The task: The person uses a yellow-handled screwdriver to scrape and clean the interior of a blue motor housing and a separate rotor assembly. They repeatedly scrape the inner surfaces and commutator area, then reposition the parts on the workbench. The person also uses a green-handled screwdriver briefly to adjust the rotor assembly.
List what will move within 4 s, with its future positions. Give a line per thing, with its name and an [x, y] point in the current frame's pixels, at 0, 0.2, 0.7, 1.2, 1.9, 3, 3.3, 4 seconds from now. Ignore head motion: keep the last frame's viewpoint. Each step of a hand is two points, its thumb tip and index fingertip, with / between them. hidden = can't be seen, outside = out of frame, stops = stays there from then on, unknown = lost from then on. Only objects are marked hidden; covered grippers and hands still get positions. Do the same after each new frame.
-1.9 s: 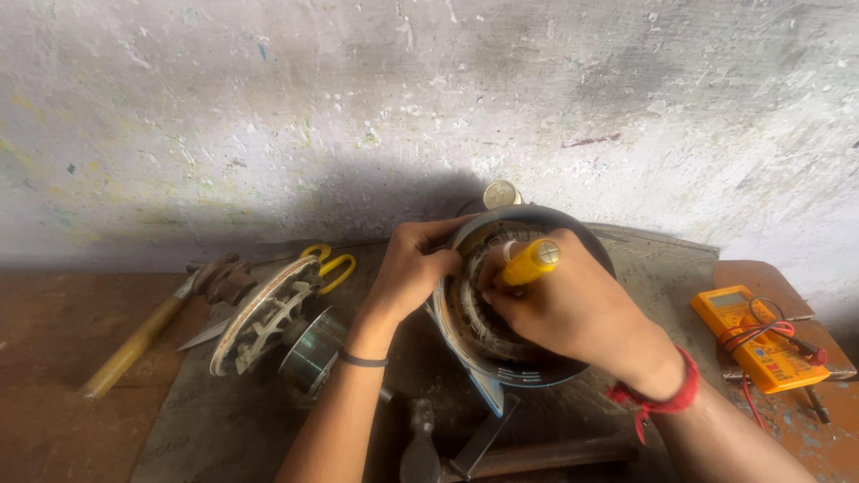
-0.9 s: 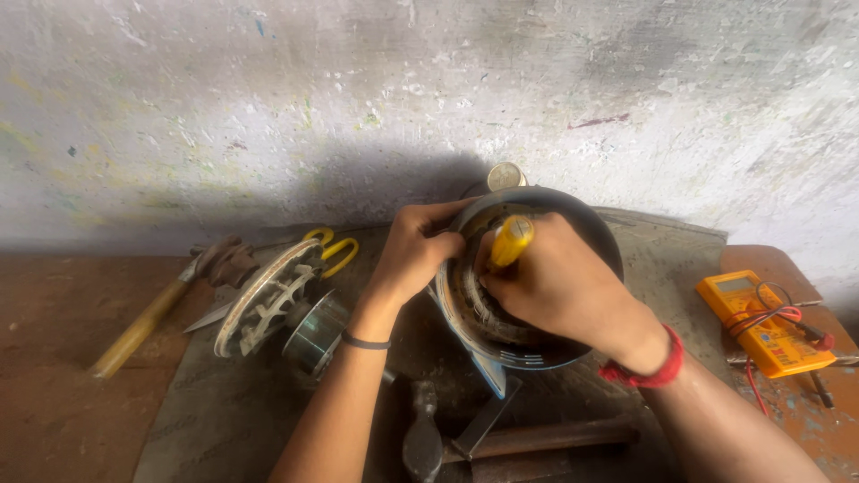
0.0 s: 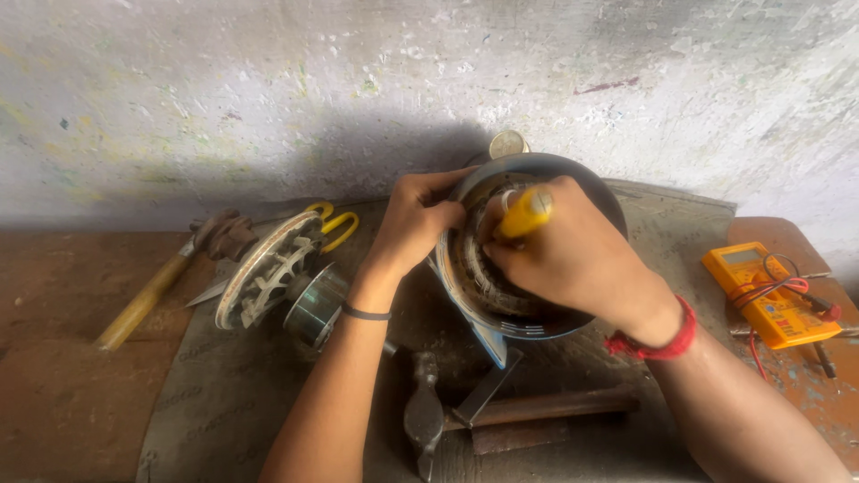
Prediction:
blue motor housing: [532, 247] [532, 249] [533, 247] [534, 246] [533, 247] [531, 245] [532, 244] [507, 265]
left hand: [456, 212]/[481, 171] [456, 212]/[481, 171] [456, 213]/[480, 169] [458, 213]/[483, 169] [456, 213]/[481, 171] [454, 212]/[480, 169] [454, 212]/[480, 169] [437, 232]/[463, 184]
right hand: [487, 247]/[483, 237] [498, 246]/[491, 237] [494, 249]/[490, 239] [489, 249]/[482, 238] [500, 246]/[494, 236] [493, 249]/[484, 240] [494, 253]/[492, 242] [656, 264]/[659, 254]

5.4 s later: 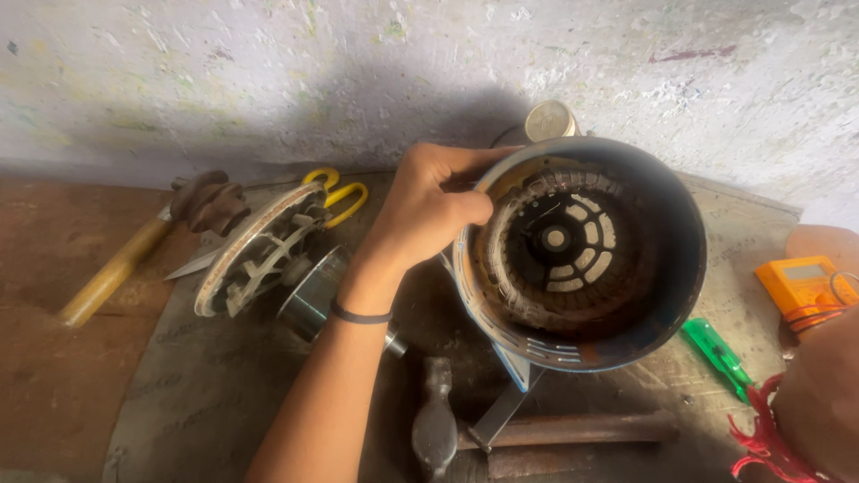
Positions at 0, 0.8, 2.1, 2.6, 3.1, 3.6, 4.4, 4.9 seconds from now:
yellow-handled screwdriver: hidden [707, 332] [567, 318] outside [654, 255] [632, 226] [784, 363] [647, 331]
blue motor housing: [577, 255] [586, 252] [589, 251] [596, 251] [599, 253] stops
left hand: [483, 208]/[522, 161] [502, 201]/[529, 155] [511, 199]/[538, 168] [513, 196]/[540, 159] [512, 195]/[544, 158] [517, 198]/[547, 159] [545, 183]/[544, 172] [536, 175]/[542, 159]
right hand: [767, 329]/[757, 326] [632, 323]/[640, 314] [578, 304]/[553, 286] outside [653, 218]/[646, 206] [653, 205]/[633, 195] [757, 241]/[751, 253] [593, 277]/[608, 263]

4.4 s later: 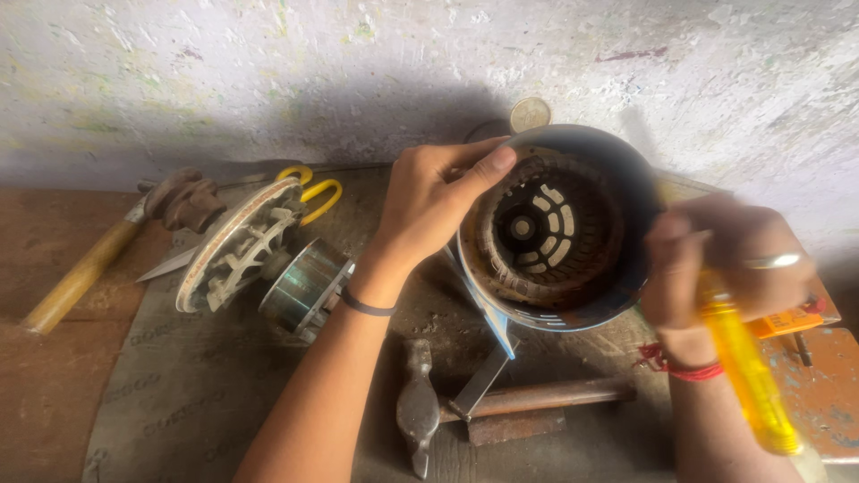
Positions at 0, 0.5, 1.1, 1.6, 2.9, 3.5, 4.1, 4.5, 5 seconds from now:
yellow-handled screwdriver: [714, 306] [601, 287] [581, 285] [582, 295] [586, 283] [669, 277] [814, 163] [781, 232] [798, 254]
left hand: [509, 162]/[507, 153] [500, 154]/[505, 141] [494, 145]/[509, 140] [489, 141]/[509, 134] [491, 145]/[509, 144] [497, 155]/[504, 147] [500, 184]/[514, 147] stops
right hand: [689, 204]/[686, 214] [554, 244]/[567, 229] [537, 248]/[549, 241] [540, 257]/[533, 236] [545, 240]/[539, 222] [588, 256]/[583, 258] [832, 237]/[762, 237] [782, 200]/[744, 216] [772, 204]/[771, 198]

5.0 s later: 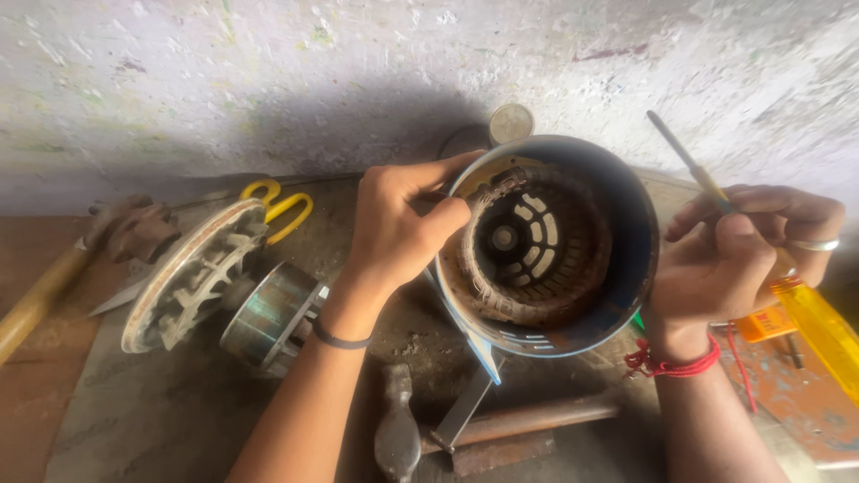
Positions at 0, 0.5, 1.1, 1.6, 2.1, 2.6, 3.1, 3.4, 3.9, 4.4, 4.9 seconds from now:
yellow-handled screwdriver: [776, 272] [696, 371] [531, 323] outside [648, 175] [637, 293] [645, 297] [651, 301] [664, 308] stops
blue motor housing: [546, 247] [532, 244] [539, 242] [540, 246] [540, 244] [540, 247] [540, 243] [534, 239] [536, 243] [450, 283] [438, 276]
left hand: [462, 203]/[480, 160] [458, 199]/[472, 157] [460, 198]/[472, 157] [461, 199]/[475, 158] [458, 199]/[477, 163] [457, 202]/[473, 162] [240, 133]/[309, 183] [135, 70]/outside [631, 154]/[580, 174] [441, 207]/[439, 174] [391, 179]/[384, 194]
right hand: [747, 219]/[746, 212] [601, 301]/[610, 275] [537, 318]/[514, 295] [856, 182]/[794, 196] [635, 187]/[650, 198] [607, 248]/[617, 242] [618, 178]/[610, 186] [630, 171]/[602, 195] [577, 202]/[568, 169] [544, 208]/[522, 173] [529, 203]/[476, 206]

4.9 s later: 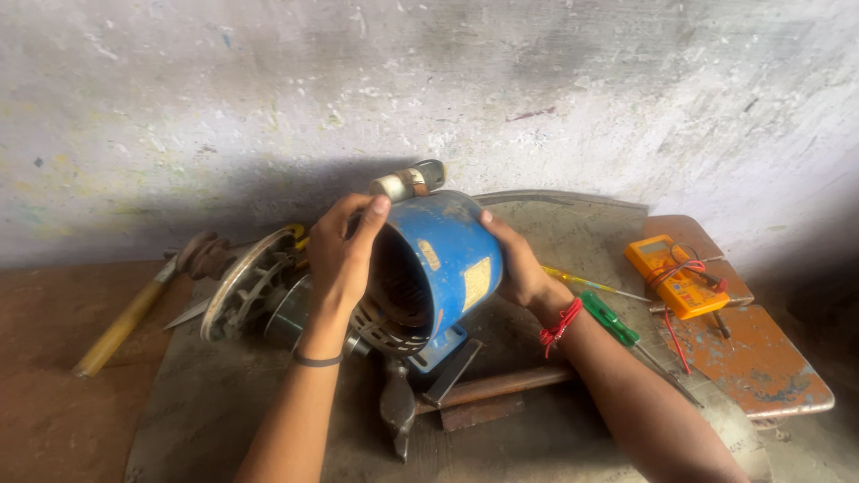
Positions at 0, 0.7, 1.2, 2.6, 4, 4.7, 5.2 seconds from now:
yellow-handled screwdriver: [588, 283] [588, 283] [588, 283] [513, 264] [232, 223] [543, 280] [524, 268]
blue motor housing: [427, 268] [583, 189] [611, 199] [594, 222] [581, 238] [598, 235] [598, 235]
rotor assembly with end cover and pulley: [266, 291] [266, 291] [266, 291] [266, 291] [266, 291] [266, 291] [299, 305]
left hand: [381, 201]/[383, 215] [546, 149]/[554, 127] [563, 174]/[576, 153] [529, 283]/[511, 270] [265, 221]/[243, 206] [358, 224]/[293, 169] [329, 242]/[323, 237]
right hand: [487, 212]/[458, 221] [654, 177]/[630, 125] [684, 184]/[663, 144] [633, 196]/[645, 193] [571, 234]/[575, 249] [498, 264]/[487, 276] [489, 249]/[476, 266]

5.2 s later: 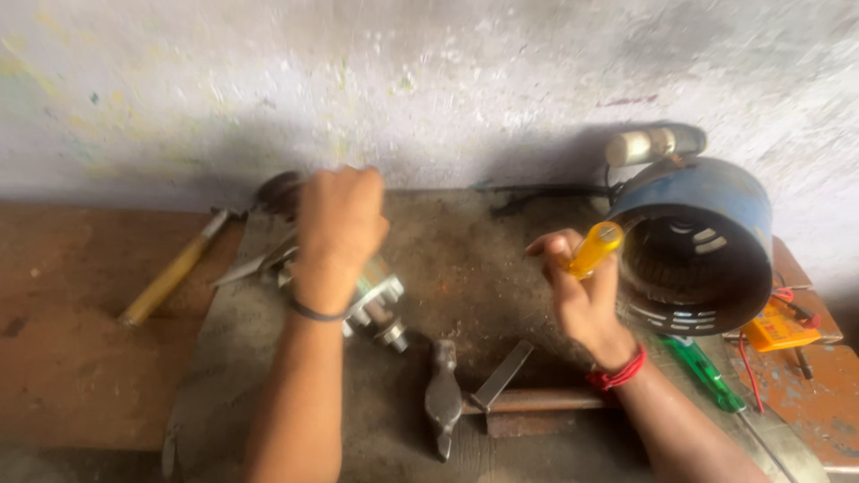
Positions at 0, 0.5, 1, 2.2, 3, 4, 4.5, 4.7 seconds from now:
yellow-handled screwdriver: [584, 263] [580, 254] [530, 235] [643, 291] [628, 291] [580, 261] [559, 305] [559, 305]
rotor assembly with end cover and pulley: [346, 275] [467, 286] [432, 264] [501, 254] [498, 258] stops
left hand: [376, 205]/[370, 199] [495, 235]/[493, 232] [416, 190]/[429, 198] [509, 240]/[486, 230] [476, 245]/[505, 229] [380, 183]/[395, 185] [368, 180]/[382, 190] [376, 180]/[385, 191]
right hand: [555, 240]/[534, 254] [558, 244]/[547, 252] [514, 227]/[541, 229] [623, 224]/[592, 244] [553, 239]/[563, 245] [569, 273]/[589, 273] outside/[833, 281] outside

